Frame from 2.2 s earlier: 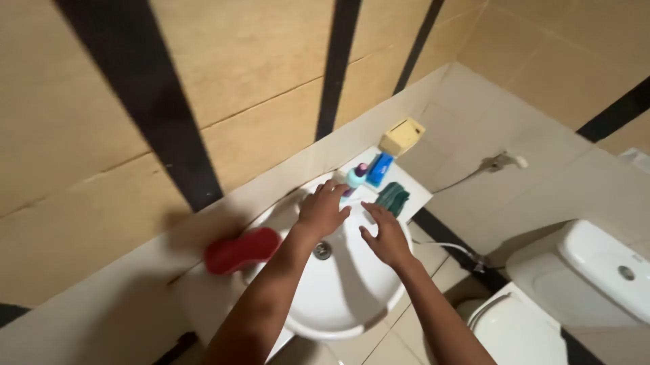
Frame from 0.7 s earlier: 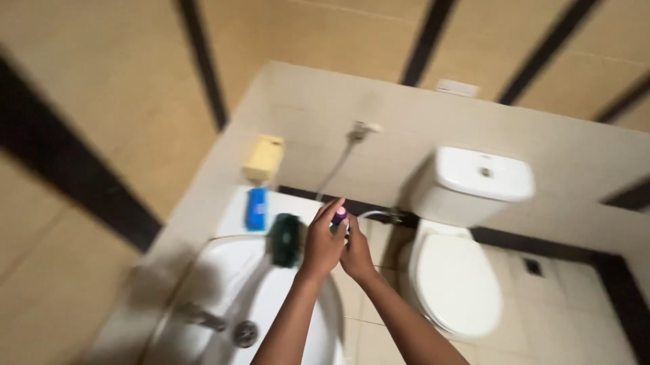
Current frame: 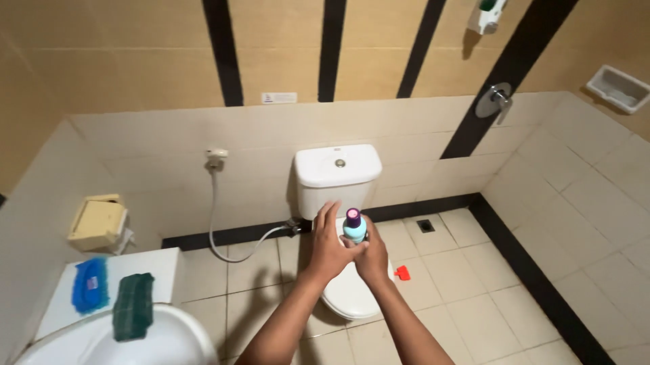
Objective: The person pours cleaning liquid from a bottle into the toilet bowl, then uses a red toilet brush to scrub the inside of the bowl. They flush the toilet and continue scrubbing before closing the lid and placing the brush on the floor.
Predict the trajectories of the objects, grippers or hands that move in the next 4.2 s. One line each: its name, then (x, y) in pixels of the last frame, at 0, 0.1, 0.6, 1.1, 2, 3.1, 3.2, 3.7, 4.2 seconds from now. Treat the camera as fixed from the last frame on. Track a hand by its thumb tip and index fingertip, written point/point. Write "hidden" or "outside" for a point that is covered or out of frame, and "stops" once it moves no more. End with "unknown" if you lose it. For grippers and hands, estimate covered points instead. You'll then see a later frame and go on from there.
turquoise cleaner bottle: (354, 233) (378, 231) (412, 230) (379, 188) (336, 155) (357, 180) (365, 189) (401, 244) (402, 290)
purple bottle cap: (352, 217) (375, 216) (403, 217) (373, 182) (324, 149) (308, 167) stops
left hand: (362, 237)/(339, 202) (386, 244)/(361, 197) (404, 230)/(394, 204) (375, 180)/(374, 160) (328, 143)/(325, 141) (349, 199)/(350, 185) (357, 206)/(359, 193) (382, 265)/(384, 249) (382, 308)/(381, 290)
right hand: (344, 238)/(357, 215) (366, 235)/(376, 214) (398, 237)/(409, 214) (372, 198)/(381, 179) (333, 169)/(342, 155) (352, 193)/(363, 182) (359, 203)/(370, 191) (392, 257)/(401, 242) (394, 299)/(406, 287)

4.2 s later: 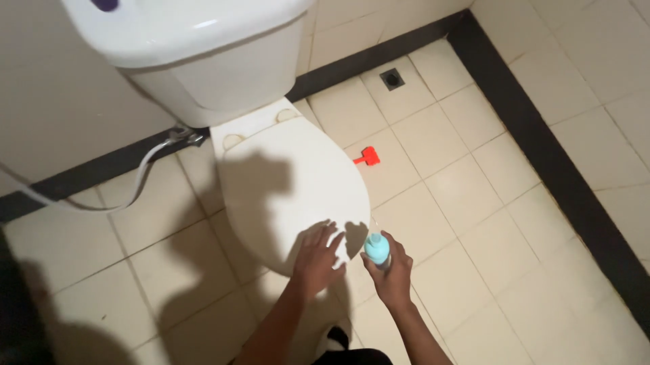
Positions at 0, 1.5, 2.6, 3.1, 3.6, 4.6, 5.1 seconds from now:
turquoise cleaner bottle: (379, 251) (369, 262) (352, 232) (331, 230) (324, 217) (301, 188) (273, 170)
white toilet lid and seat: (295, 198) (295, 198) (283, 180) (282, 180) (280, 167) (277, 138) (269, 113)
left hand: (343, 264)/(340, 233) (343, 274)/(356, 260) (330, 241)/(344, 228) (297, 239)/(313, 230) (293, 222)/(308, 212) (248, 185)/(262, 172) (229, 150)/(236, 134)
right hand: (363, 255)/(382, 233) (356, 256)/(382, 248) (332, 228)/(365, 216) (312, 223)/(341, 214) (304, 207)/(338, 195) (286, 181)/(316, 162) (260, 169)/(279, 136)

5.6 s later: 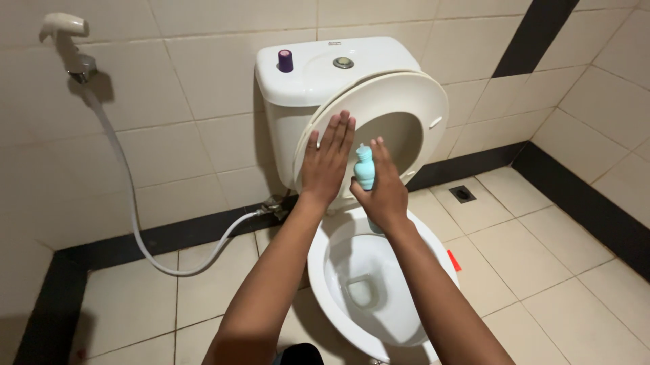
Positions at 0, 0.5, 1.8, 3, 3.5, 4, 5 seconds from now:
turquoise cleaner bottle: (365, 177) (365, 190) (367, 267) (376, 318) (369, 322) (350, 283) (359, 265)
white toilet lid and seat: (372, 137) (360, 129) (342, 154) stops
left hand: (338, 149)/(349, 118) (323, 151)/(333, 118) (348, 257)/(366, 244) (339, 274)/(340, 257) stops
right hand: (354, 183)/(374, 140) (354, 194)/(373, 153) (362, 280)/(369, 237) (384, 326)/(365, 307) (381, 333)/(361, 308) (354, 295)/(350, 274) (362, 279)/(367, 262)

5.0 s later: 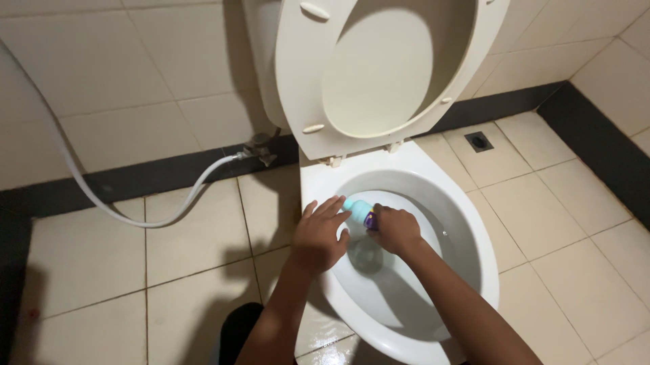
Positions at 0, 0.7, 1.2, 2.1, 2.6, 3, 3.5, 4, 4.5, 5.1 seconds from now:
turquoise cleaner bottle: (369, 218) (353, 256) (373, 212) (367, 291) (350, 240) (380, 210) (348, 256) (408, 263) (415, 271) (400, 260)
left hand: (345, 232)/(349, 212) (342, 227)/(342, 197) (342, 229)/(343, 199) (341, 231)/(342, 203) (342, 232)/(342, 205) (340, 229)/(341, 203) (341, 230)/(342, 205) (343, 229)/(342, 207) (395, 296)/(409, 243) (392, 279)/(403, 236)
right hand: (371, 234)/(379, 215) (354, 268)/(357, 246) (372, 229)/(384, 215) (379, 309)/(369, 280) (359, 252)/(359, 233) (379, 223)/(391, 210) (354, 269)/(355, 247) (398, 280)/(417, 248) (393, 274)/(422, 257) (447, 270)/(454, 249)

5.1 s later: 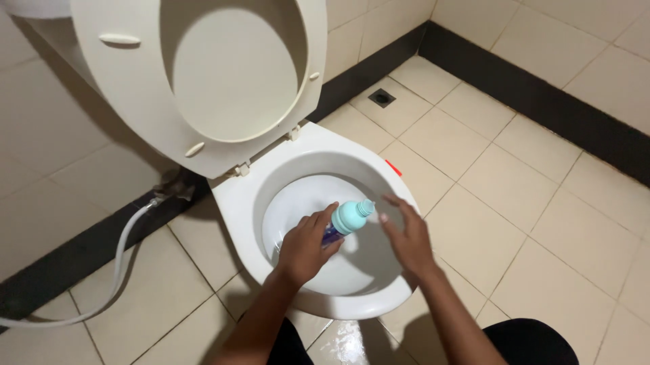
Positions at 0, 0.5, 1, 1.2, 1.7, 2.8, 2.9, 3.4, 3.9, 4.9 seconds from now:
turquoise cleaner bottle: (340, 225) (335, 266) (360, 240) (357, 215) (321, 189) (359, 227) (357, 219) (319, 187) (295, 194) (364, 217)
left hand: (340, 245)/(334, 203) (324, 259)/(346, 250) (346, 249)/(366, 226) (347, 229)/(358, 203) (323, 203)/(314, 177) (350, 237)/(360, 213) (348, 231)/(356, 205) (315, 200)/(313, 176) (297, 205)/(287, 184) (379, 231)/(350, 212)
right hand: (382, 216)/(383, 196) (399, 207)/(397, 192) (397, 204)/(396, 194) (393, 205)/(392, 195) (396, 206)/(396, 195) (394, 206)/(395, 195) (394, 207)/(395, 195) (396, 209)/(397, 196) (399, 210)/(400, 197) (383, 245)/(383, 216)

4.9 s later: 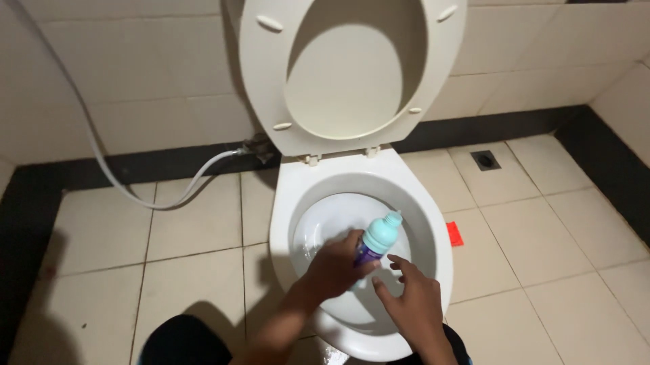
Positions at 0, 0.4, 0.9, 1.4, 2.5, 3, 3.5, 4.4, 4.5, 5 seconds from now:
turquoise cleaner bottle: (372, 246) (374, 265) (367, 270) (373, 296) (332, 269) (340, 280) (330, 221) (330, 224) (341, 215) (322, 227)
left hand: (377, 266)/(363, 236) (381, 283)/(364, 255) (313, 266)/(307, 256) (310, 255)/(309, 254) (310, 253)/(308, 250) (310, 252)/(307, 247) stops
right hand: (374, 280)/(391, 256) (365, 287)/(376, 249) (356, 284)/(362, 245) (399, 296)/(364, 273) (345, 277)/(333, 257) (354, 290)/(336, 268) (339, 236)/(343, 220) (338, 239)/(344, 222) (345, 232)/(353, 214) (327, 247)/(334, 231)

